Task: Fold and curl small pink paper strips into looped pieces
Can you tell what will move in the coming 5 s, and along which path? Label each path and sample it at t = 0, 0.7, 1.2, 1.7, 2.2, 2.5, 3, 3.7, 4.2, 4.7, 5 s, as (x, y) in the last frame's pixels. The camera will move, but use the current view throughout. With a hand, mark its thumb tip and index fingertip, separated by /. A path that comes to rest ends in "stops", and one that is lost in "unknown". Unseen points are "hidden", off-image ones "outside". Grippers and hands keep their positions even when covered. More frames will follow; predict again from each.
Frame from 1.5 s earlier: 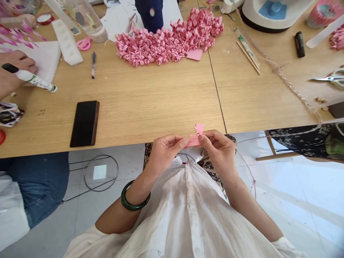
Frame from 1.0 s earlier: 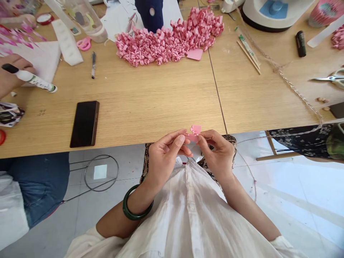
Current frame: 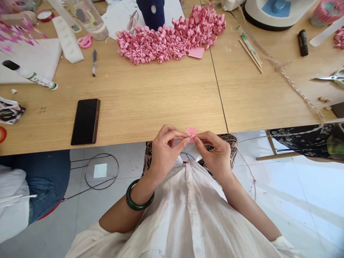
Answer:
small pink paper piece with curled strips: (191, 134) (186, 135) (185, 133) (188, 131) (185, 133) (188, 133) (188, 133) (193, 133) (197, 131) (199, 132) (204, 140)
left hand: (190, 138)/(189, 138) (194, 141)/(184, 142) (194, 137)/(182, 143) (189, 133)/(190, 138) (186, 134)/(189, 137) (188, 136)/(191, 137) (190, 139)/(186, 141) (185, 134)/(187, 136) stops
right hand: (195, 138)/(192, 141) (191, 144)/(186, 147) (189, 141)/(186, 146) (188, 136)/(191, 143) (186, 140)/(188, 144) (190, 137)/(189, 140) (188, 137)/(189, 142) (186, 136)/(189, 131) (188, 134)/(192, 139) stops

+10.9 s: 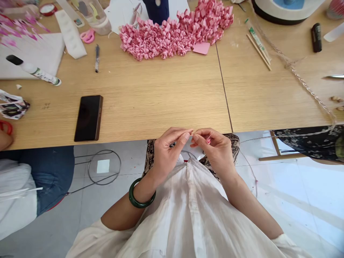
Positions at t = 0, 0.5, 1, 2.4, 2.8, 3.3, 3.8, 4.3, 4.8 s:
small pink paper piece with curled strips: (207, 141) (203, 140) (206, 139) (204, 141) (203, 141) (204, 140) (201, 141) (200, 135) (198, 135)
left hand: (188, 135)/(194, 132) (188, 136)/(192, 136) (189, 134)/(192, 137) (186, 134)/(188, 137) (188, 137)/(190, 138) (187, 135)/(191, 139) (190, 137)/(185, 140) stops

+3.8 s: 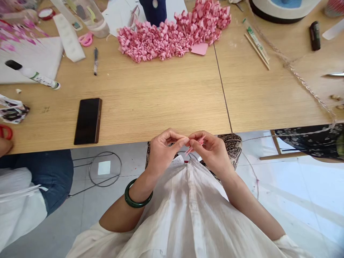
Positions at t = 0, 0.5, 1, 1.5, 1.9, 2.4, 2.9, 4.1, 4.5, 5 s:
small pink paper piece with curled strips: (200, 142) (199, 137) (197, 137) (199, 135) (198, 135) (196, 136) (191, 139) (193, 136) stops
left hand: (189, 138)/(184, 142) (190, 137)/(184, 142) (189, 136)/(184, 142) (180, 130)/(186, 136) (186, 137)/(189, 139) (189, 137)/(186, 142) (190, 140)/(180, 145) (183, 139)/(187, 140) stops

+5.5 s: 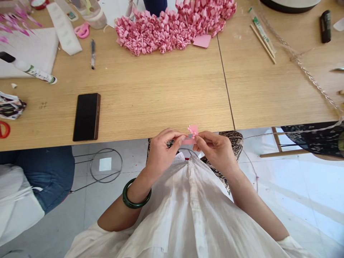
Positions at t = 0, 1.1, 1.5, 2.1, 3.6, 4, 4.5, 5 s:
small pink paper piece with curled strips: (192, 134) (192, 134) (193, 133) (189, 134) (189, 137) (188, 138) (192, 131) (203, 129)
left hand: (185, 136)/(188, 138) (189, 136)/(184, 141) (188, 137)/(191, 137) (192, 140)/(186, 143) (192, 143)/(183, 145) (195, 146)/(185, 140) (185, 132)/(185, 135) (189, 134)/(191, 135)
right hand: (195, 137)/(192, 144) (191, 137)/(190, 145) (192, 135)/(191, 144) (191, 139)/(187, 145) (191, 145)/(186, 152) (187, 142)/(187, 150) (192, 132)/(191, 140) (192, 133)/(194, 137)

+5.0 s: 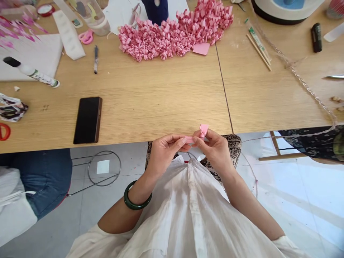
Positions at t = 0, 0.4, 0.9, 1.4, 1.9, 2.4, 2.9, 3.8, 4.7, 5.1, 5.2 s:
left hand: (188, 137)/(190, 138) (191, 139)/(192, 140) (186, 137)/(186, 141) (185, 137)/(188, 137) (187, 139)/(187, 139) (187, 140)/(187, 140) (182, 138)/(184, 141) (186, 140)/(187, 142) (187, 139)/(187, 144) (188, 140)/(184, 145) (189, 140)/(184, 145)
right hand: (192, 136)/(193, 140) (190, 136)/(193, 141) (187, 139)/(189, 142) (188, 137)/(189, 140) (187, 137)/(188, 141) (186, 138)/(188, 142) (183, 138)/(185, 142) (187, 139)/(188, 143) stops

